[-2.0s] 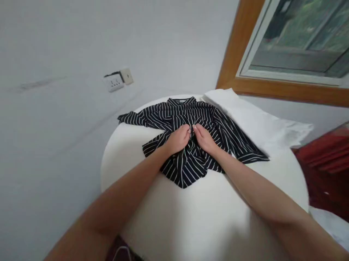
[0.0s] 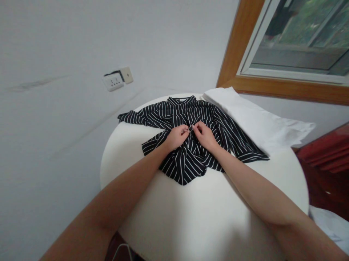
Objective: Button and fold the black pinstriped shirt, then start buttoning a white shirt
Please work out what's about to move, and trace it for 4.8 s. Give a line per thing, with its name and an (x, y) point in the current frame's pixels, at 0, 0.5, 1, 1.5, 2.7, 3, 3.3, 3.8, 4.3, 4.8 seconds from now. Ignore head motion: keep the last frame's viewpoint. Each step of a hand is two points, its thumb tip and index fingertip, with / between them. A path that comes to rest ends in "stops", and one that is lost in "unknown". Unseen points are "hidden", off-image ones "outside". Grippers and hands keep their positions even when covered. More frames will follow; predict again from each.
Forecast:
black pinstriped shirt: (191, 136) (190, 137) (190, 136) (190, 136) (189, 129) stops
left hand: (189, 132)/(190, 133) (190, 133)/(191, 134) (189, 131)/(190, 132) (190, 129)/(189, 132) (180, 129)/(182, 126) (184, 132)/(182, 135) (177, 124)/(175, 121) (183, 133)/(181, 133) (183, 139)/(181, 135) (183, 139)/(181, 137)
right hand: (194, 126)/(195, 131) (192, 129)/(193, 132) (191, 127)/(195, 135) (193, 126)/(192, 134) (197, 128)/(202, 134) (194, 130)/(201, 137) (197, 127)/(200, 129) (199, 128)/(199, 125) (192, 136)/(195, 133) (197, 131)/(196, 134)

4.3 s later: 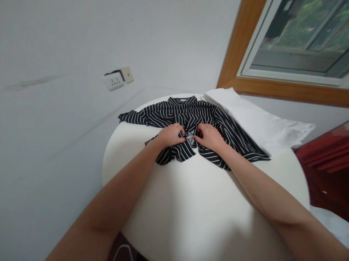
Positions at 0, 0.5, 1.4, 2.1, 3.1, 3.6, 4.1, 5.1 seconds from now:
left hand: (185, 139)/(183, 135) (185, 140)/(183, 137) (186, 124)/(183, 123) (192, 132)/(188, 132) (191, 131)/(189, 132) (192, 132)/(192, 133) (193, 133)/(192, 134) (194, 131)/(192, 137)
right hand: (194, 136)/(197, 133) (199, 132)/(198, 134) (191, 130)/(195, 132) (195, 122)/(196, 124) (197, 130)/(195, 128) (198, 132)/(195, 131) (196, 132)/(195, 131) (193, 135)/(195, 137)

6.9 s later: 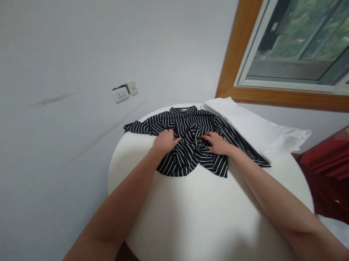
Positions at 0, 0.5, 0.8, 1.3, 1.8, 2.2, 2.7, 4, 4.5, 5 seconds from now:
black pinstriped shirt: (191, 141) (194, 146) (193, 151) (190, 163) (189, 164) (192, 172) (192, 181) (195, 197) stops
left hand: (179, 139)/(173, 137) (178, 139)/(173, 140) (172, 135)/(171, 133) (171, 135)/(169, 135) (171, 135)/(170, 130) (174, 156)/(176, 140) (169, 169)/(170, 148) (165, 167)/(169, 158) (183, 153)/(181, 142) (180, 155)/(177, 141)
right hand: (203, 147)/(200, 138) (214, 146)/(212, 151) (202, 141)/(200, 132) (198, 132)/(195, 130) (202, 144)/(201, 134) (206, 151)/(207, 139) (202, 142)/(201, 135) (207, 175)/(202, 160) (197, 141)/(198, 133) (198, 150)/(199, 140)

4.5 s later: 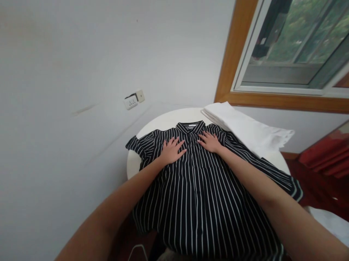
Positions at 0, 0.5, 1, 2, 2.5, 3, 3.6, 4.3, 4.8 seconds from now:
left hand: (186, 151)/(184, 142) (183, 153)/(180, 141) (186, 142)/(182, 134) (184, 138)/(180, 132) (153, 134)/(149, 133) (141, 146)/(133, 146) (185, 139)/(184, 141) (172, 135)/(171, 135) (169, 130)/(174, 127)
right hand: (197, 141)/(198, 135) (198, 148)/(199, 140) (204, 134)/(202, 129) (192, 137)/(192, 133) (194, 139)/(195, 134) (194, 139)/(195, 134) (194, 139)/(195, 134) (194, 139)/(195, 134) (201, 131)/(199, 139)

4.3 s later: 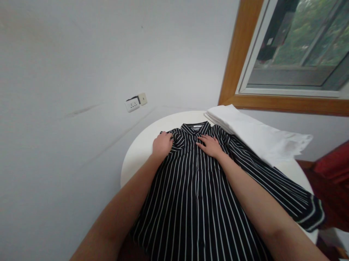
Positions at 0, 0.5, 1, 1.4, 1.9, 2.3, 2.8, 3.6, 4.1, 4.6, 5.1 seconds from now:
black pinstriped shirt: (200, 188) (200, 190) (201, 190) (200, 190) (198, 190) (199, 191) (198, 192) (196, 192) (197, 190) (190, 188) (188, 188)
left hand: (173, 139)/(172, 138) (169, 133)/(175, 129) (164, 140)/(169, 136) (163, 138)/(157, 136) (160, 134)/(158, 131) (164, 142)/(165, 140) (159, 138)/(157, 133) (137, 168)/(144, 169) (168, 147)/(166, 140) (161, 145)/(160, 138) (173, 144)/(172, 138)
right hand: (197, 143)/(198, 138) (204, 135)/(202, 143) (211, 152)/(197, 148) (203, 164)/(196, 161) (203, 145)/(203, 140) (199, 157)/(197, 149) (197, 171)/(195, 162) (197, 161)/(193, 153) (197, 163)/(195, 149) (188, 165)/(187, 151) (196, 153)/(197, 143)

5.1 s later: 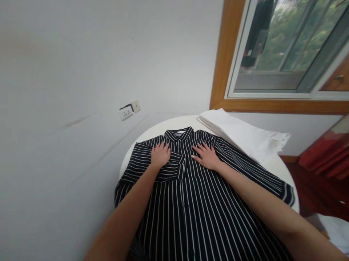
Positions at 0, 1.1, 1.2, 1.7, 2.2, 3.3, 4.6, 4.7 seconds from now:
black pinstriped shirt: (186, 191) (188, 196) (189, 196) (188, 196) (188, 195) (190, 197) stops
right hand: (191, 157)/(192, 147) (211, 142)/(211, 142) (222, 141)/(221, 141) (225, 148)/(227, 149) (225, 142)/(230, 143) (221, 152)/(226, 154) (211, 141)/(214, 141) (217, 139)/(219, 139)

